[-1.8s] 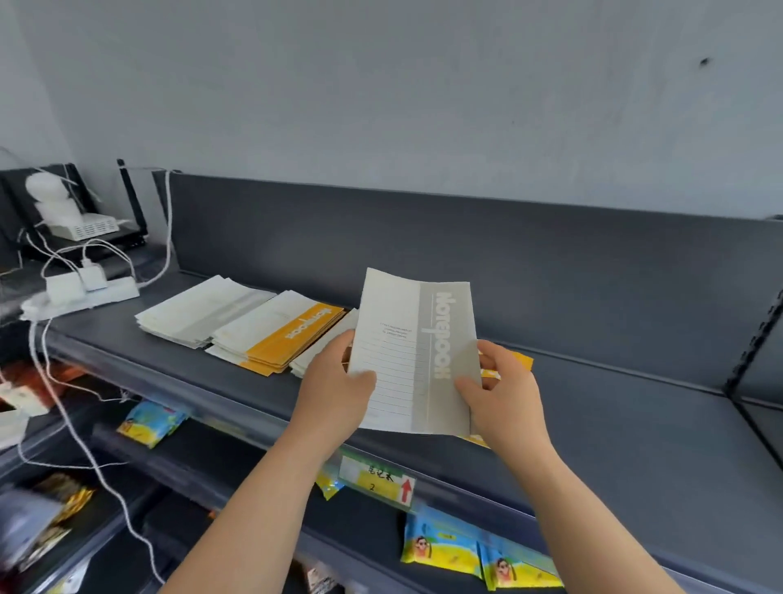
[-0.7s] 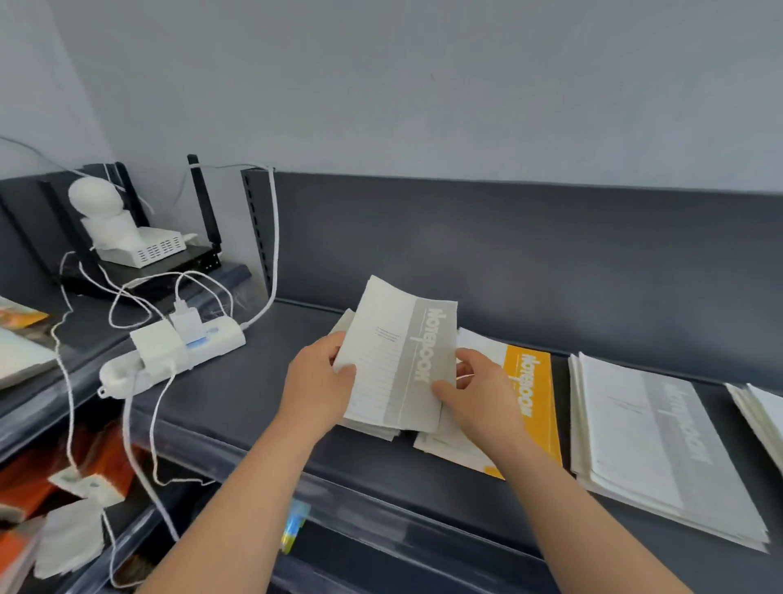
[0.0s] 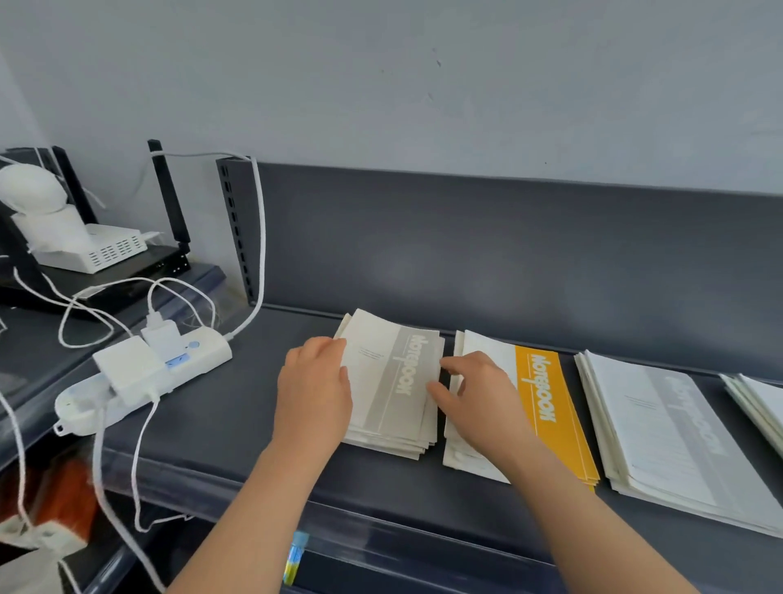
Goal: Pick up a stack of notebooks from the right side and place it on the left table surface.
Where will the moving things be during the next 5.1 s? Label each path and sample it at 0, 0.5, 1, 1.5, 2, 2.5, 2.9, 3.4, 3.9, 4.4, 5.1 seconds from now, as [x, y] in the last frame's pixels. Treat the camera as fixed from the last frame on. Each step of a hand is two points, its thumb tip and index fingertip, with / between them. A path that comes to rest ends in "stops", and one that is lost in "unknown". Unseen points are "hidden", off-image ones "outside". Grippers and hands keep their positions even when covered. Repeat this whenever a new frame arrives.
left hand: [338, 366]/[345, 342] [528, 379]/[523, 351] outside outside outside outside outside outside outside outside outside
right hand: [430, 376]/[439, 349] [583, 404]/[585, 381] outside outside outside outside outside outside outside outside outside

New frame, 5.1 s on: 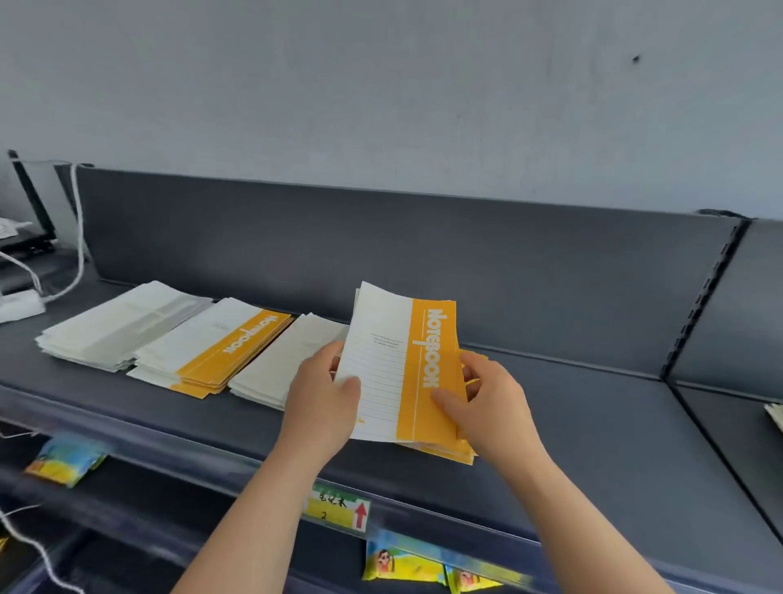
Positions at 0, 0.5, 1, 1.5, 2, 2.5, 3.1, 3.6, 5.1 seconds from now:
orange and white notebooks: [399, 367] [282, 350] [217, 337] [211, 341] stops
left hand: [355, 366]/[370, 346] [231, 354]/[251, 333] [170, 333]/[188, 319] [165, 332]/[175, 314] [236, 340]/[254, 321] [434, 406]/[447, 384] [703, 458]/[701, 433] outside [781, 447]/[764, 414]
right hand: [434, 377]/[447, 349] [309, 358]/[318, 340] [230, 348]/[243, 346] [219, 344]/[247, 332] [290, 353]/[314, 338] [525, 443]/[551, 415] outside outside outside

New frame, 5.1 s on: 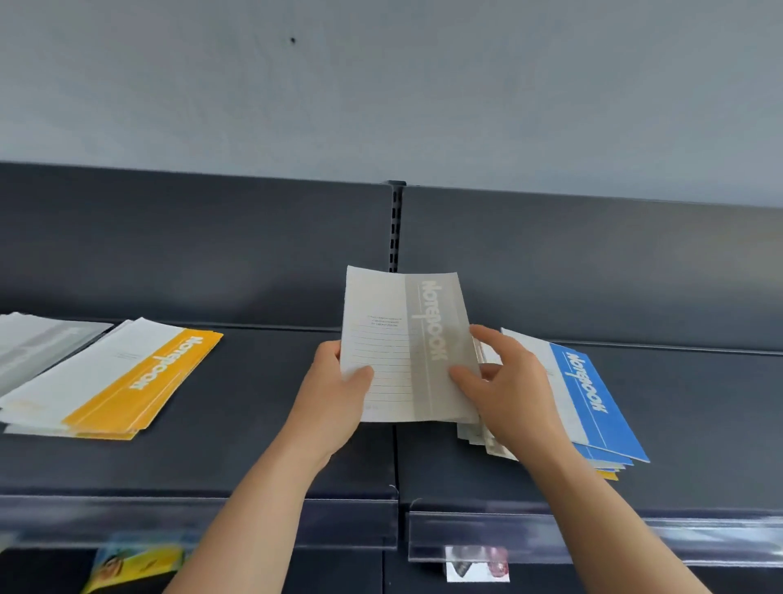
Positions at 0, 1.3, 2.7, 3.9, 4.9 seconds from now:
grey and white notebook: [407, 347] [5, 338] [5, 356] stops
blue and white notebooks: [575, 394] hidden hidden [531, 371] [511, 381]
left hand: [365, 366]/[365, 342] outside outside/[12, 321] [470, 370]/[463, 385] [456, 378]/[463, 372]
right hand: [455, 362]/[465, 322] [18, 349]/[32, 330] [59, 360]/[101, 333] [564, 411]/[562, 437] [571, 416]/[552, 403]

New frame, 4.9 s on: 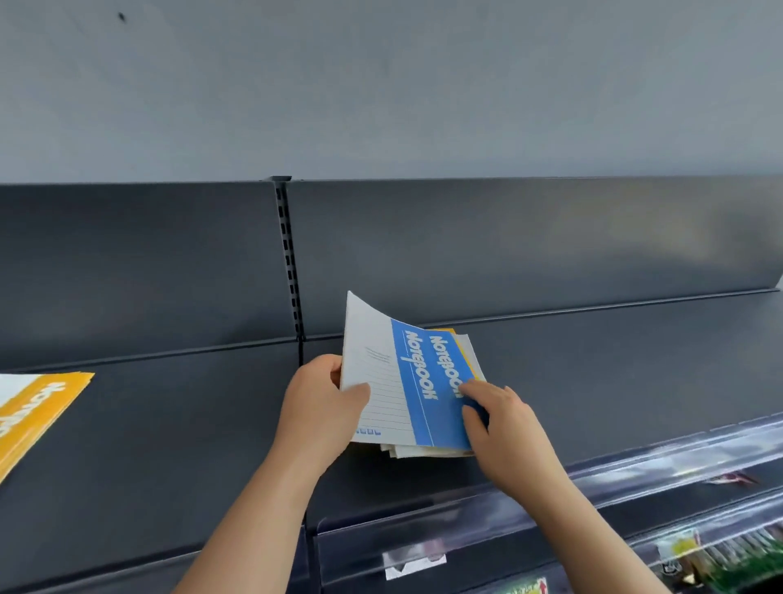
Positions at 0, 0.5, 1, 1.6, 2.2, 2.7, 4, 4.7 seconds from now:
blue and white notebooks: [406, 377] [395, 389] [372, 374] [188, 394] [180, 422] [162, 417] stops
grey and white notebooks: hidden hidden [441, 374] [441, 374] [441, 374] [441, 374] [374, 384] [102, 422]
left hand: [357, 381]/[364, 373] [346, 397]/[349, 378] [326, 393]/[328, 363] [122, 416]/[119, 394] [124, 433]/[106, 411] [249, 366]/[250, 341] [338, 393]/[345, 374] outside
right hand: [474, 398]/[458, 387] [479, 400]/[457, 380] [442, 392]/[434, 368] [225, 405]/[229, 378] [203, 430]/[229, 398] [346, 374]/[360, 338] [435, 392]/[433, 385] [121, 439]/[106, 394]

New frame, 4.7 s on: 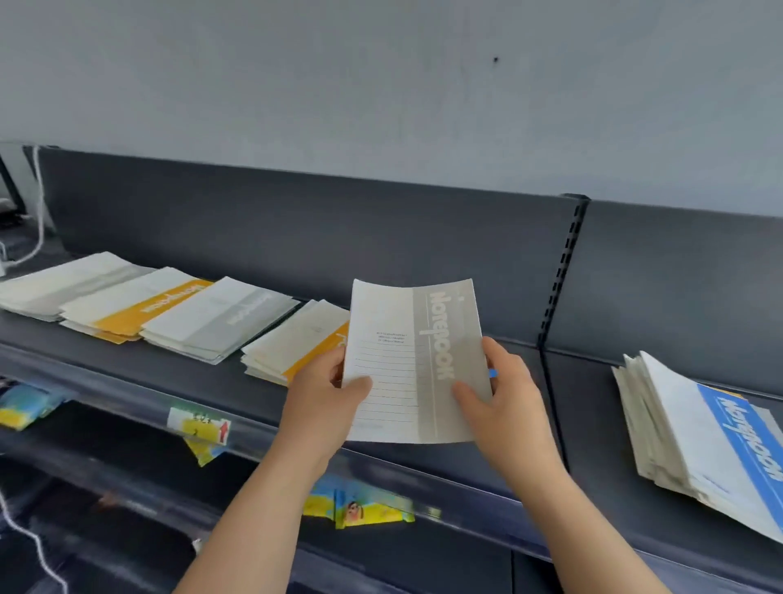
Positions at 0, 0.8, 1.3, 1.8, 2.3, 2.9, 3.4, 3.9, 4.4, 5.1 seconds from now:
grey and white notebooks: [414, 361] [164, 333] [127, 302] [121, 292] [135, 307] [127, 300] [127, 300] hidden hidden hidden
blue and white notebooks: [722, 441] [722, 441] [722, 441] [722, 441] [722, 441] [722, 441] [722, 441] [722, 441] [722, 441] [678, 425]
left hand: [367, 379]/[384, 350] [49, 346]/[71, 311] [28, 293]/[42, 260] [6, 270]/[37, 254] [23, 271]/[41, 258] [91, 266]/[115, 255] [198, 309]/[223, 296] [358, 357]/[378, 340] [520, 358]/[536, 355] [644, 400]/[643, 405]
right hand: [461, 380]/[459, 343] [151, 326]/[159, 300] [107, 288]/[123, 270] [84, 275]/[98, 280] [75, 279]/[98, 276] [130, 281]/[158, 271] [243, 337]/[274, 323] [420, 409]/[454, 391] [638, 414]/[660, 401] [765, 465]/[750, 472]

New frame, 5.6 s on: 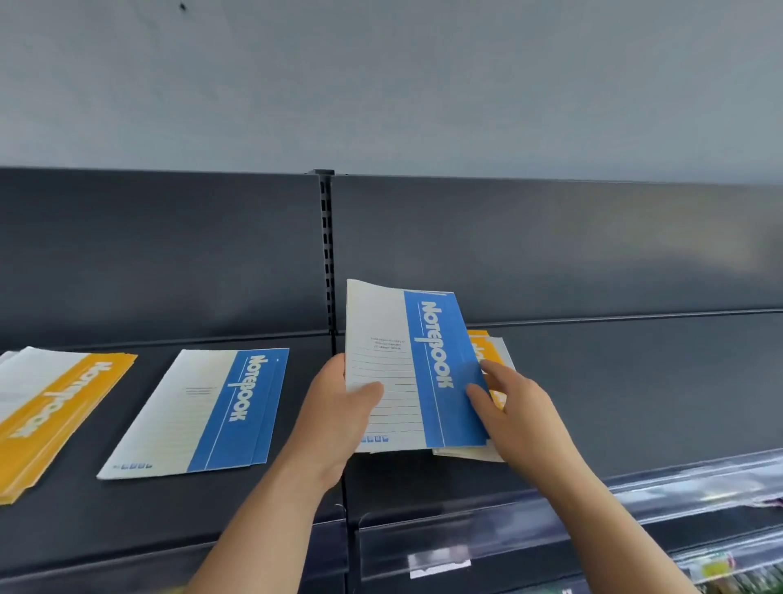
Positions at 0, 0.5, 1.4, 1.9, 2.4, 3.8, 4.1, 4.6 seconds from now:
blue and white notebooks: [414, 369] [245, 370] [199, 409] stops
orange and white notebooks: [488, 355] [488, 355] [488, 355] [459, 389] [445, 392] [105, 404] outside outside
left hand: [377, 382]/[386, 360] [189, 390]/[197, 358] [199, 377]/[195, 345] [414, 384]/[413, 397] [409, 385]/[411, 381] outside/[27, 399] outside outside
right hand: [471, 382]/[468, 366] [292, 387]/[304, 347] [301, 379]/[313, 350] [495, 404]/[502, 424] [508, 392]/[499, 405] [143, 399]/[159, 354] outside/[8, 366] outside

